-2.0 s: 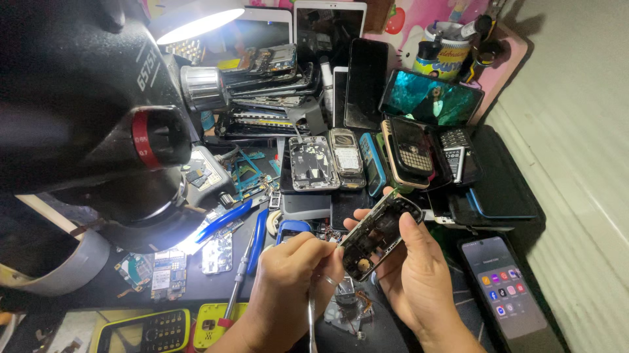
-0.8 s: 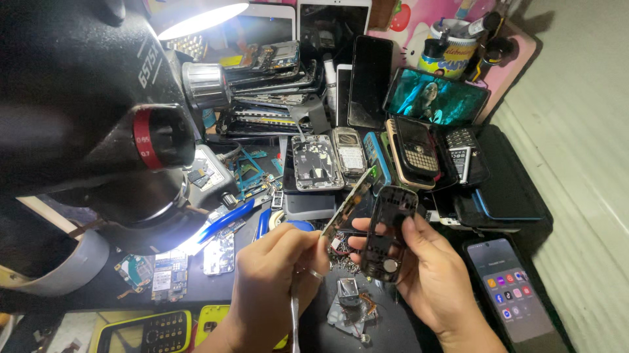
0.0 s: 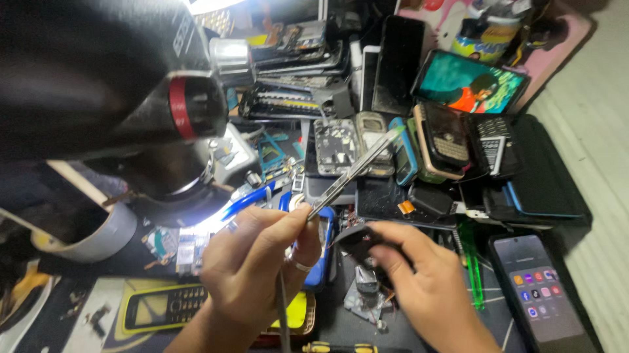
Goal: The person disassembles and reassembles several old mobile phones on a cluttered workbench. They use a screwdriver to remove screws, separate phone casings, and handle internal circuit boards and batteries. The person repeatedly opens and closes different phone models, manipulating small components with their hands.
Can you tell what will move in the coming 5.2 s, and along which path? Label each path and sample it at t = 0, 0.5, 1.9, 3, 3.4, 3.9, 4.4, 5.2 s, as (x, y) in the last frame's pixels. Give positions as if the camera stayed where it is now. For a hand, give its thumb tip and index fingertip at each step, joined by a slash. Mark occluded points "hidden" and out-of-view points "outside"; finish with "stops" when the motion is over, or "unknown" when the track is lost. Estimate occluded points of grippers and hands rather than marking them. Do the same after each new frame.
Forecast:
green phone circuit board: (354, 174) (378, 245) (376, 211) (379, 220) (379, 219) (378, 217) (392, 215) (376, 218)
black phone housing: (360, 242) hidden (167, 304) stops
metal keypad and screen frame: (352, 172) (365, 242) hidden hidden hidden hidden (390, 213) (376, 217)
small LCD screen: hidden (318, 252) hidden hidden hidden hidden (368, 220) (360, 208)
metal tweezers: (282, 309) (212, 324) (283, 278) (314, 282) (317, 285) (317, 283) (333, 304) (329, 304)
left hand: (315, 221)/(304, 208) (290, 250)/(283, 227) (342, 231)/(333, 236) (336, 228)/(337, 222) (339, 226)/(333, 225) (337, 224)/(331, 222) (344, 252)/(343, 242) (326, 237)/(335, 206)
right hand: (377, 250)/(374, 227) (259, 338)/(258, 331) (405, 214)/(395, 195) (426, 214)/(413, 198) (426, 212)/(414, 197) (429, 210)/(414, 199) (435, 203)/(412, 187) (409, 239)/(389, 196)

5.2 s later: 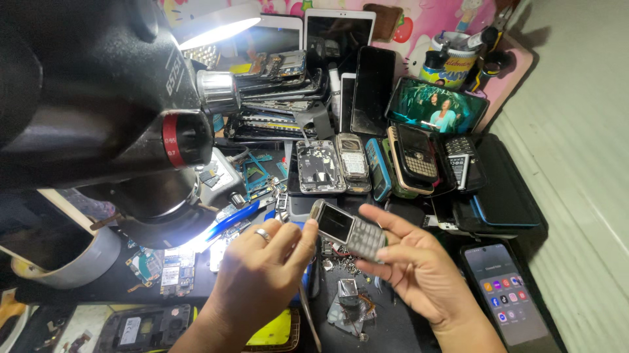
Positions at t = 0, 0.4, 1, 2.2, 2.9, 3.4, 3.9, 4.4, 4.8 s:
green phone circuit board: (350, 232) (354, 255) (384, 223) (386, 223) (384, 227) (389, 229) (379, 242) (382, 245) (379, 249)
metal keypad and screen frame: (350, 231) (353, 253) (384, 222) (386, 222) (384, 225) (389, 227) (379, 240) (382, 244) (379, 247)
small LCD screen: (335, 224) (344, 238) (389, 203) (396, 206) (399, 214) (402, 221) (393, 230) (396, 234) (392, 240)
metal tweezers: (308, 316) (310, 318) (296, 308) (329, 327) (289, 298) hidden hidden hidden (349, 252)
left hand: (303, 252)/(311, 223) (310, 255)/(320, 230) (352, 273)/(351, 257) (354, 292)/(360, 283) (347, 272)/(347, 265) (356, 287)/(364, 275) (354, 301)/(366, 284) (362, 297)/(365, 290) (347, 276)/(354, 275)
right hand: (381, 252)/(362, 212) (374, 269)/(348, 232) (415, 214)/(376, 207) (406, 218)/(382, 195) (392, 230)/(386, 202) (391, 230)/(391, 215) (392, 232)/(372, 229) (395, 236)/(374, 231) (391, 240)/(374, 232)

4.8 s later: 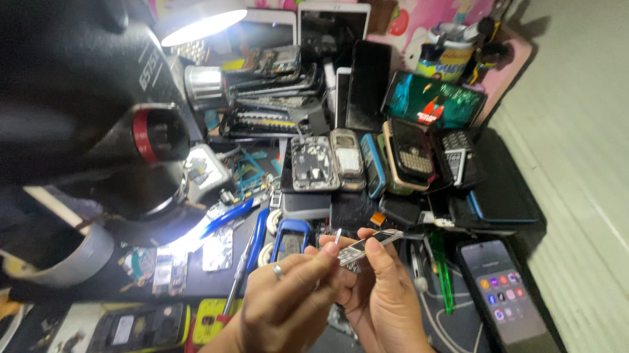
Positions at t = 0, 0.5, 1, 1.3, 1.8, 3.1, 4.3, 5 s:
green phone circuit board: (368, 249) (375, 233) (373, 227) (371, 228) (373, 232) (359, 238) (362, 244) (380, 233)
metal keypad and screen frame: (368, 247) (374, 231) (373, 225) (371, 226) (373, 230) (357, 238) (357, 240) (380, 230)
small LCD screen: (380, 239) (391, 224) (390, 219) (386, 218) (390, 224) (371, 233) (371, 238) (403, 225)
metal tweezers: (332, 253) (281, 323) (293, 331) (291, 336) hidden (286, 324) (281, 320) (298, 324)
left hand: (330, 277)/(336, 276) (335, 278)/(334, 269) (332, 283)/(335, 269) (331, 281)/(336, 268) (337, 292)/(337, 285) (333, 284)/(334, 272) (336, 278)/(328, 273) (339, 278)/(326, 279)
right hand: (379, 239)/(363, 231) (392, 227)/(382, 211) (386, 228)/(377, 212) (381, 229)/(374, 207) (409, 229)/(380, 207) (376, 243)/(370, 213) (350, 252)/(362, 220) (396, 229)/(389, 218)

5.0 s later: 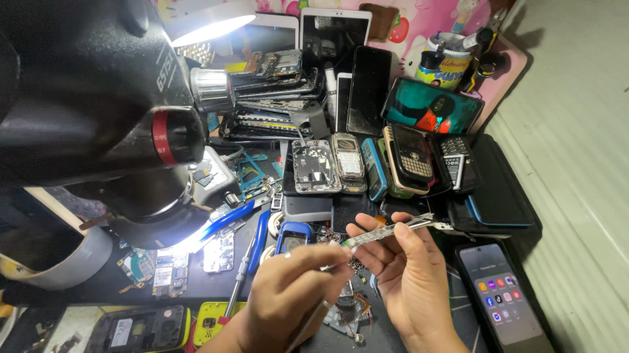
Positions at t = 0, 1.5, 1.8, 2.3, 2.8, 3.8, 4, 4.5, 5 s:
green phone circuit board: (387, 231) (384, 239) (383, 239) (390, 233) (383, 235) (374, 241) (404, 234) (453, 224) (421, 242)
metal keypad and screen frame: (387, 228) (386, 236) (384, 235) (388, 231) (373, 227) (342, 209) (327, 196) (293, 189) (208, 300)
small LCD screen: (411, 224) (400, 233) (400, 232) (401, 223) (394, 224) (385, 224) (421, 218) (465, 206) (429, 219)
metal tweezers: (310, 319) (317, 328) (307, 326) (288, 320) (292, 312) (286, 300) (265, 295) (237, 295) (134, 344)
left hand: (350, 274)/(337, 275) (357, 273)/(351, 275) (356, 273)/(350, 275) (352, 273)/(341, 270) (344, 261)/(332, 259) (317, 237)/(316, 232) (301, 227)/(299, 222) (273, 222)/(268, 215) (165, 330)/(171, 314)
right hand: (404, 227)/(396, 217) (391, 238)/(375, 227) (391, 239)/(377, 224) (401, 232)/(389, 204) (396, 232)/(383, 196) (393, 232)/(368, 199) (418, 225)/(399, 196) (463, 205)/(442, 187) (421, 220)/(400, 207)

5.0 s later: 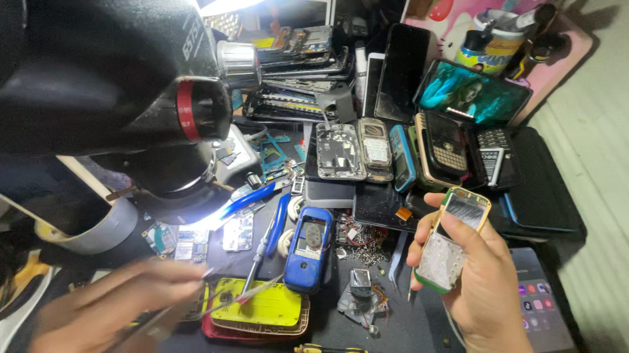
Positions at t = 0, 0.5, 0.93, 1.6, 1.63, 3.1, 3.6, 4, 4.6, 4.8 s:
green phone circuit board: (452, 240) (442, 243) (432, 243) (429, 242) (429, 241) (418, 238) (416, 238) (416, 236) (402, 235) (422, 243)
metal keypad and screen frame: (232, 291) (167, 295) (161, 290) (168, 290) (161, 291) stops
small LCD screen: (464, 216) (451, 218) (440, 221) (437, 221) (437, 221) (428, 226) (426, 225) (416, 230) (400, 227) (417, 230)
metal tweezers: (157, 314) (86, 321) (111, 316) (126, 309) (128, 308) hidden hidden hidden (369, 254) (379, 252)
left hand: (187, 304)/(193, 289) (129, 302)/(127, 289) (131, 304)/(130, 291) (150, 291)/(146, 284) (157, 288)/(155, 279) (404, 303)/(408, 291) (405, 305)/(416, 292) (378, 254)/(391, 244) (399, 268)/(387, 217) (402, 271)/(395, 232)
right hand: (454, 217)/(432, 200) (453, 215)/(419, 204) (479, 203)/(407, 202) (479, 203)/(406, 200) (478, 203)/(405, 200) (463, 210)/(403, 195) (461, 210)/(403, 197) (412, 244)/(409, 204) (418, 233)/(391, 216) (455, 210)/(399, 211)

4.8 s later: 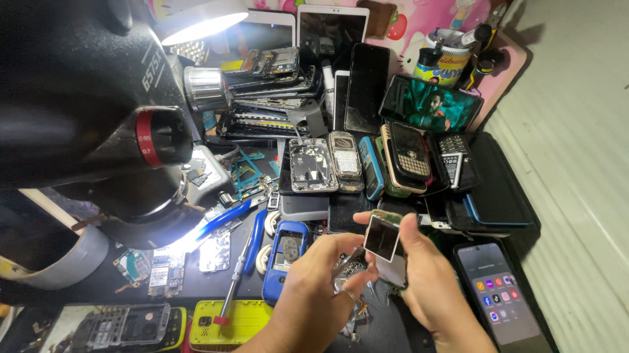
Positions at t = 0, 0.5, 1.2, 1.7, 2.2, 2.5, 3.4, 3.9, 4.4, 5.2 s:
green phone circuit board: (387, 250) (366, 268) (374, 281) (371, 280) (382, 272) (444, 229) (405, 253) (413, 256) (421, 255) (374, 262)
small LCD screen: (381, 237) (357, 255) (331, 234) (326, 233) (317, 224) (331, 240) (354, 261) (372, 287) (263, 305) (147, 323)
metal tweezers: (346, 263) (346, 276) (293, 238) (290, 231) (272, 218) (283, 230) (308, 246) (361, 280) (169, 305) (138, 325)
left hand: (370, 279)/(358, 242) (373, 284)/(352, 229) (337, 243)/(331, 242) (327, 239)/(323, 243) (318, 228)/(318, 230) (332, 248)/(328, 233) (348, 264)/(343, 250) (368, 295)/(356, 280) (182, 313)/(191, 282) (157, 346)/(151, 326)
right hand: (413, 215)/(365, 221) (396, 226)/(352, 234) (381, 231)/(345, 265) (378, 228)/(345, 242) (397, 217)/(351, 228) (426, 219)/(420, 199) (398, 284)/(395, 233) (382, 281)/(384, 229) (443, 229)/(402, 207) (391, 222)/(349, 220)

